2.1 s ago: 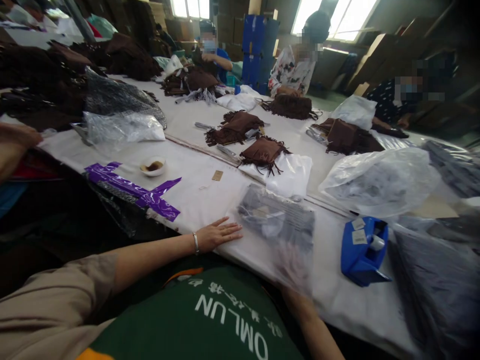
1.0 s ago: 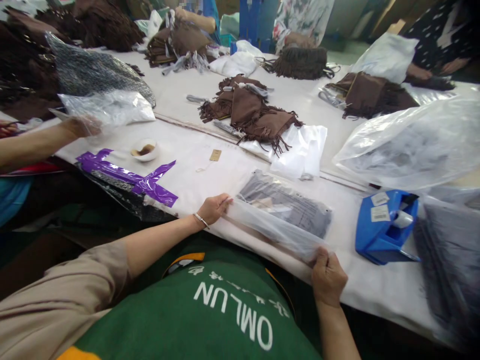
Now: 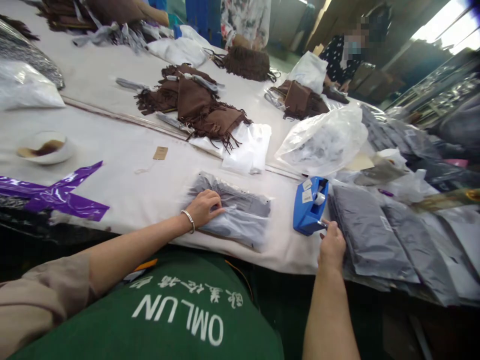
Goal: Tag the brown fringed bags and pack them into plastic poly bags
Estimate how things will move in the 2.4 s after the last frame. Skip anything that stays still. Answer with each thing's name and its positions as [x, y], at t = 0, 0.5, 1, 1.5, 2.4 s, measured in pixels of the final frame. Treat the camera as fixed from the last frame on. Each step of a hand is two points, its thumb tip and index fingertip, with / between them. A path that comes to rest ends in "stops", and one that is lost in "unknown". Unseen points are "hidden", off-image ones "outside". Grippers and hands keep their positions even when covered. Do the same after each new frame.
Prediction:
fringed bag packed in poly bag: [231, 210] [230, 210] [231, 209] [221, 210] [213, 210]
left hand: [225, 211]/[219, 210] [224, 211]/[219, 209] [223, 210]/[219, 210] [224, 210]/[219, 208] [190, 200]/[186, 202]
right hand: [336, 224]/[326, 222] [332, 228]/[330, 227] [320, 237]/[343, 236] [236, 214]/[229, 193] [219, 192]/[223, 201]

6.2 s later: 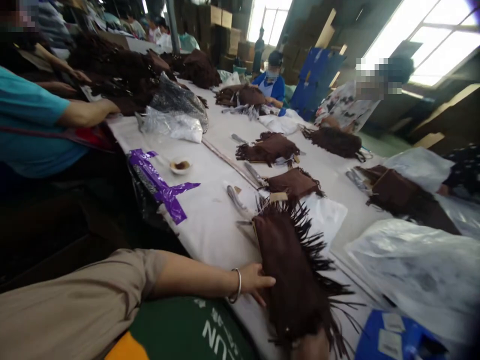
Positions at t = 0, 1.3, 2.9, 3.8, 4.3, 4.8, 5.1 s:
brown fringed bag: [293, 270] [281, 287] [283, 287] [292, 295] [288, 287] [300, 303] [298, 301]
left hand: [281, 276]/[277, 269] [233, 235]/[241, 233] [256, 245]/[257, 252] [261, 286]/[271, 276] [283, 332]/[309, 331] [278, 329]/[307, 341] [277, 345]/[298, 355]
right hand: [296, 333]/[304, 309] [251, 273]/[263, 257] [262, 303]/[257, 271] [245, 309]/[247, 282] outside outside/[328, 316] outside/[349, 320]

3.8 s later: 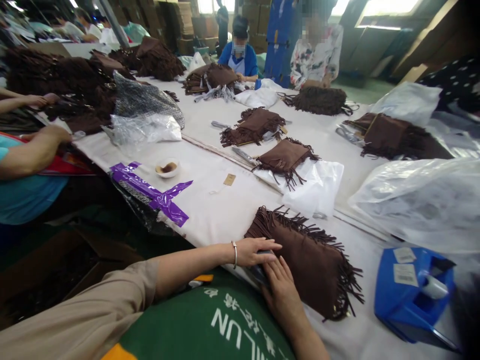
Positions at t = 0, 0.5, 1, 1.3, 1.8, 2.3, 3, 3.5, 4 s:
brown fringed bag: [304, 258] [297, 252] [307, 261] [307, 261] [295, 248] [292, 249] [295, 251] [283, 249] [284, 254]
left hand: [274, 259]/[282, 247] [305, 291]/[327, 284] [299, 291]/[327, 292] [302, 304]/[322, 307] [254, 206]/[254, 207] [282, 203]/[277, 212] [272, 265]/[290, 256] [265, 235]/[267, 237] [298, 202]/[299, 202]
right hand: [266, 283]/[261, 259] [349, 342]/[323, 323] [387, 308]/[342, 265] [389, 294]/[361, 263] [312, 288]/[308, 265] [336, 237]/[320, 242] [311, 291]/[298, 272] [282, 258]/[285, 239] [284, 253]/[287, 236]

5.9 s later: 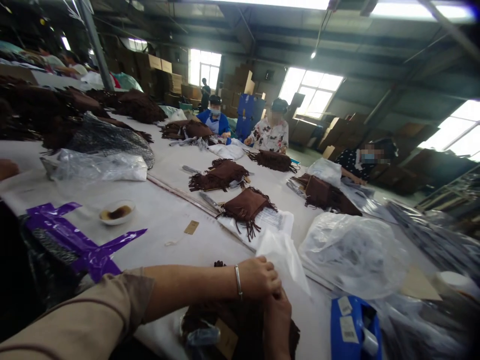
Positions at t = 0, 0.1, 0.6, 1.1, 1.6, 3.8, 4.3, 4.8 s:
brown fringed bag: [240, 322] [240, 322] [240, 322] [240, 322] [240, 322] outside outside [276, 336]
clear plastic poly bag: [281, 255] [273, 241] [284, 250] [277, 268] [293, 267] [228, 355] [272, 350] [281, 330]
left hand: [274, 282]/[278, 275] [271, 279]/[275, 273] [268, 278]/[263, 278] [268, 246]/[271, 245] [235, 256]/[245, 248] outside/[157, 357] [194, 258]/[204, 249] [200, 271]/[213, 254]
right hand: [265, 283]/[263, 293] [266, 282]/[264, 294] [274, 279]/[268, 288] [266, 308]/[255, 319] [327, 316]/[322, 293] unknown

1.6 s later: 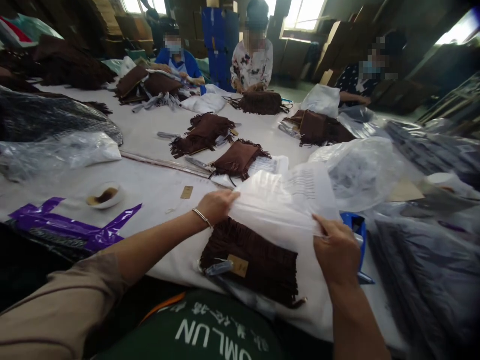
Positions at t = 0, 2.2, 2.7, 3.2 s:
brown fringed bag: [251, 260] [236, 288] [265, 282] [267, 260]
clear plastic poly bag: [285, 203] [239, 277] [268, 268] [274, 253]
left hand: [229, 207]/[238, 198] [174, 304]/[183, 291] [178, 218]/[191, 207] [189, 227]/[201, 209]

